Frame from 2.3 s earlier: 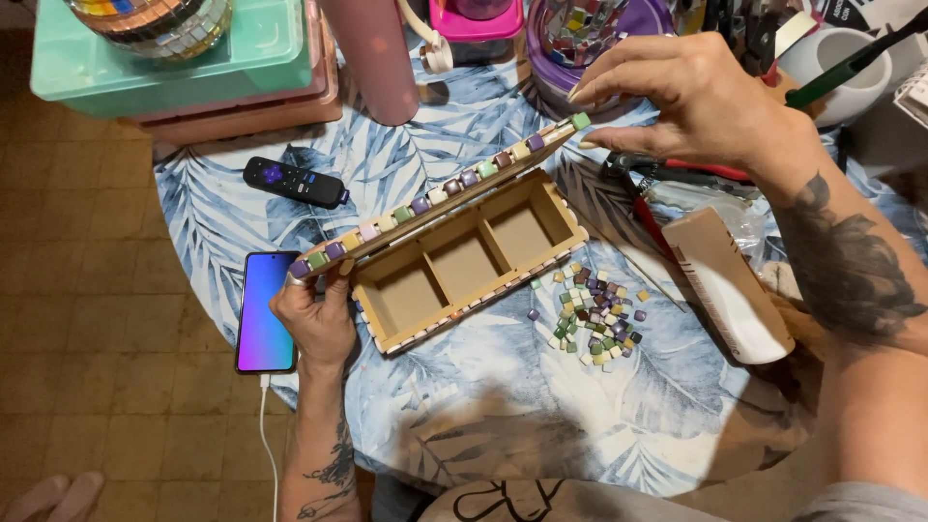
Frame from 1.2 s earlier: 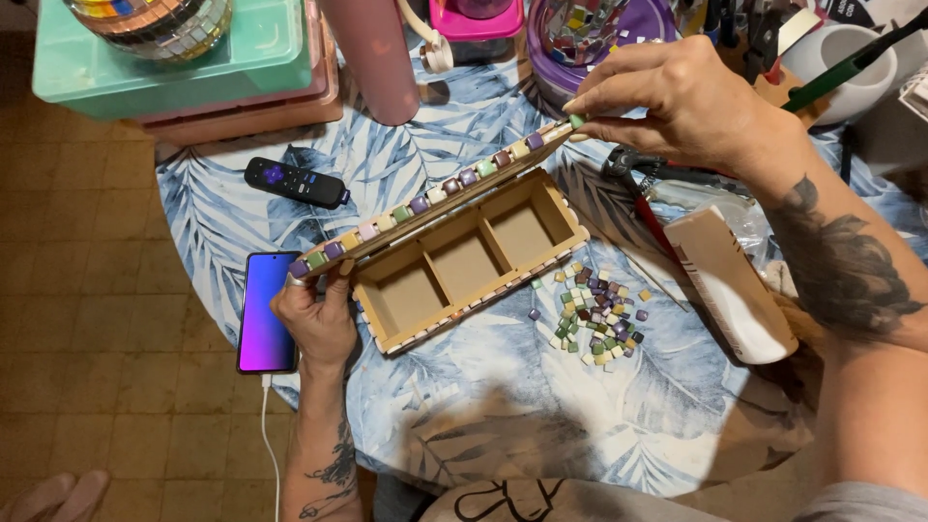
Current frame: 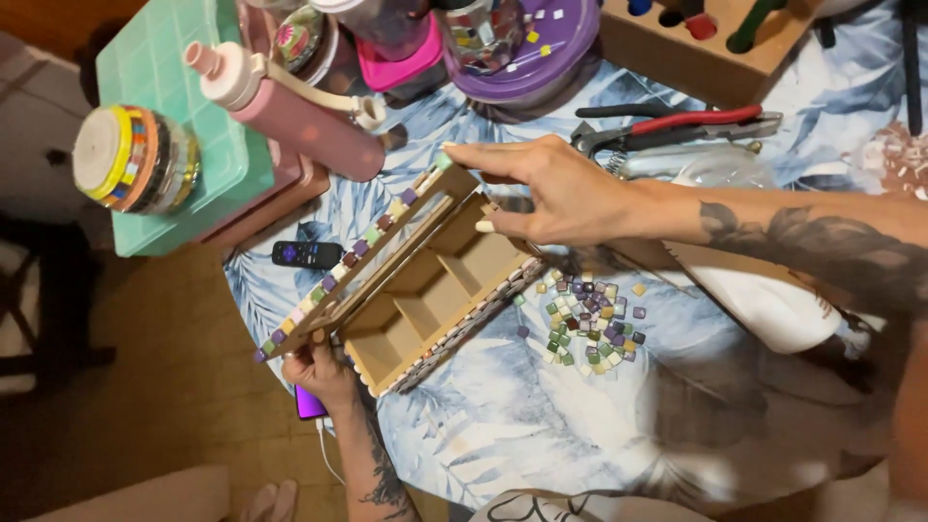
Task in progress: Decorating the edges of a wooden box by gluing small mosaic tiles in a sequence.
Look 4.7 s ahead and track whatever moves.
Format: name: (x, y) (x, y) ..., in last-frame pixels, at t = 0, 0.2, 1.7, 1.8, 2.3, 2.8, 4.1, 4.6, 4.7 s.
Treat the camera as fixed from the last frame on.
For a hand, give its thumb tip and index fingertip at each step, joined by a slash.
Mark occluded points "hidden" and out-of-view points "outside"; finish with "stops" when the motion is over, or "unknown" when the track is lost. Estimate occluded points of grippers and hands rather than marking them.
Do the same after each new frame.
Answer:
light green mosaic tile: (442, 160) (445, 162) (429, 166) (429, 166) (422, 178) stops
left hand: (320, 332)/(324, 333) (313, 325)/(318, 332) (313, 332)/(315, 327) (312, 328)/(317, 335) (312, 333)/(311, 330) stops
right hand: (488, 216)/(444, 149) (492, 218)/(446, 151) (448, 203)/(403, 135) (431, 224)/(388, 163) (437, 222)/(397, 180) (441, 209)/(399, 177) (414, 190)/(399, 174) stops

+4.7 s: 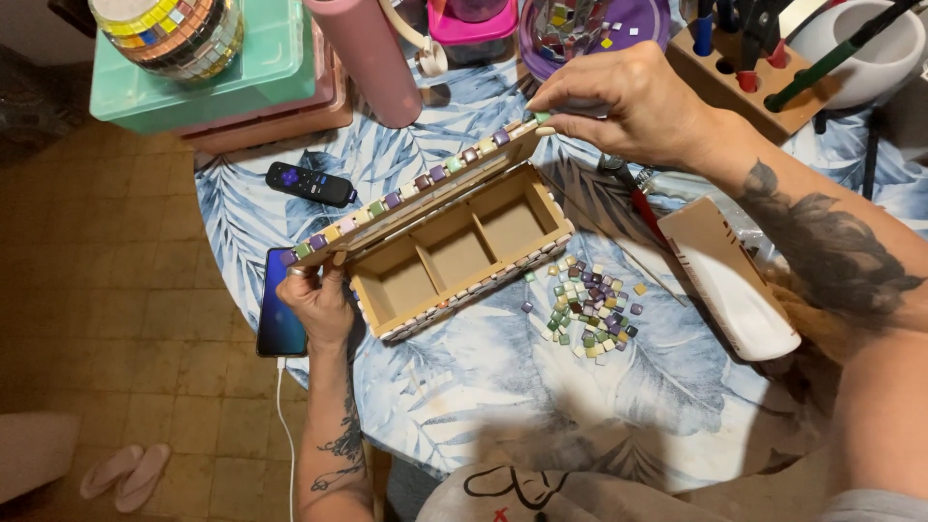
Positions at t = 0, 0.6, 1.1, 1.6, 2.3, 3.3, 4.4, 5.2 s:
wooden box with mosaic-trimmed hinged lid: (452, 245) (448, 250) (434, 268) (398, 309) (412, 331) (424, 313) (425, 316) (408, 325)
light green mosaic tile: (542, 117) (534, 122) hidden hidden hidden (517, 220) (524, 228) (512, 237)
left hand: (337, 256)/(331, 247) (333, 256)/(328, 252) (318, 270)/(320, 256) (285, 307)/(296, 294) (290, 322)/(300, 317) (294, 326)/(268, 317) (296, 327)/(279, 324) (294, 328)/(289, 320)
right hand: (540, 127)/(533, 106) (582, 184)/(570, 122) (528, 236)/(515, 205) (511, 295)/(484, 250) (587, 304)/(585, 270) (647, 303)/(650, 306) (589, 357)/(597, 338) (582, 319)/(586, 298)

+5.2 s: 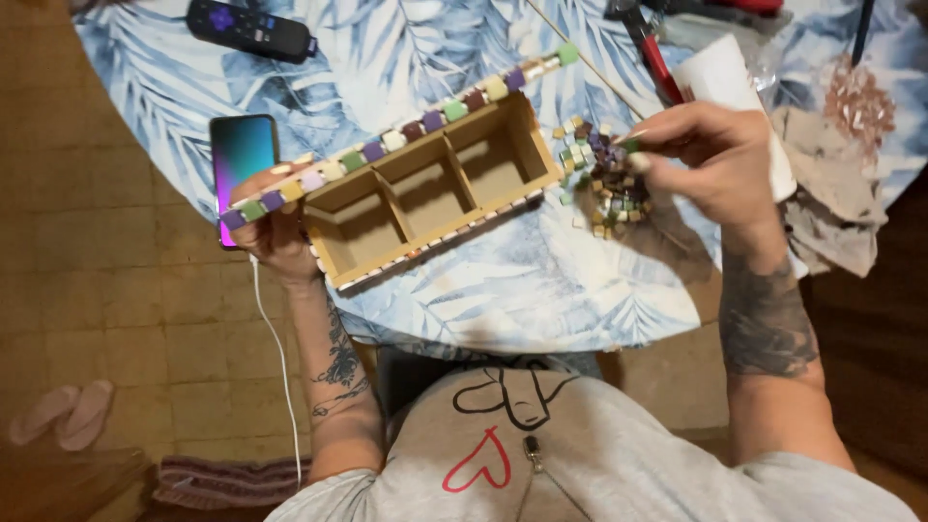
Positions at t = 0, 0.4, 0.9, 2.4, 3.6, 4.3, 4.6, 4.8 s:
dark green mosaic tile: (631, 145) outside outside (555, 47) (551, 42) (552, 48) stops
right hand: (630, 158)/(638, 133) outside (635, 4)/outside (545, 56)/(541, 29) (565, 58)/(566, 50) (538, 64)/(542, 28) (543, 53)/(542, 41) (543, 57)/(541, 39)

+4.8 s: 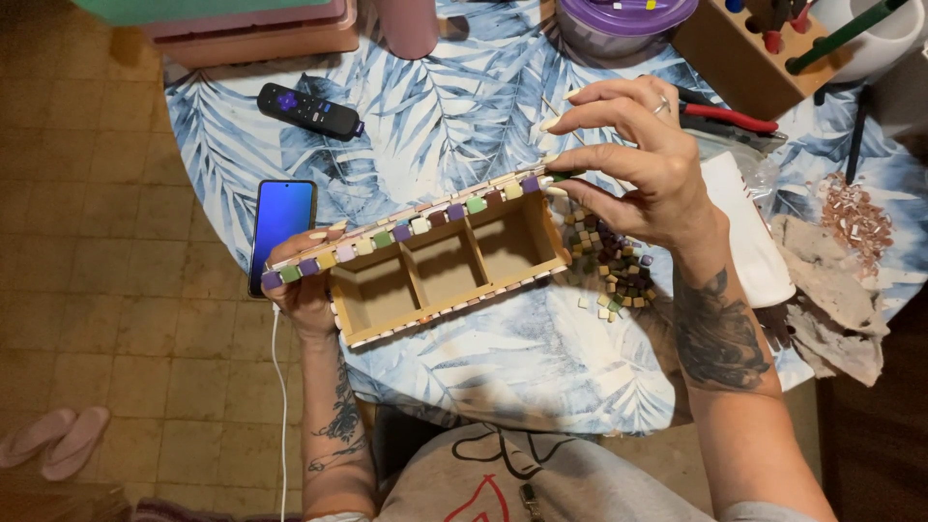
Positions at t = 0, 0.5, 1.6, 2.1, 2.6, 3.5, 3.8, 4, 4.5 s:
right hand: (554, 179)/(553, 165) (544, 218)/(547, 163) (444, 223)/(449, 204) (443, 218)/(443, 209) (443, 221)/(444, 210) (474, 217)/(479, 197) (468, 218)/(473, 199) stops

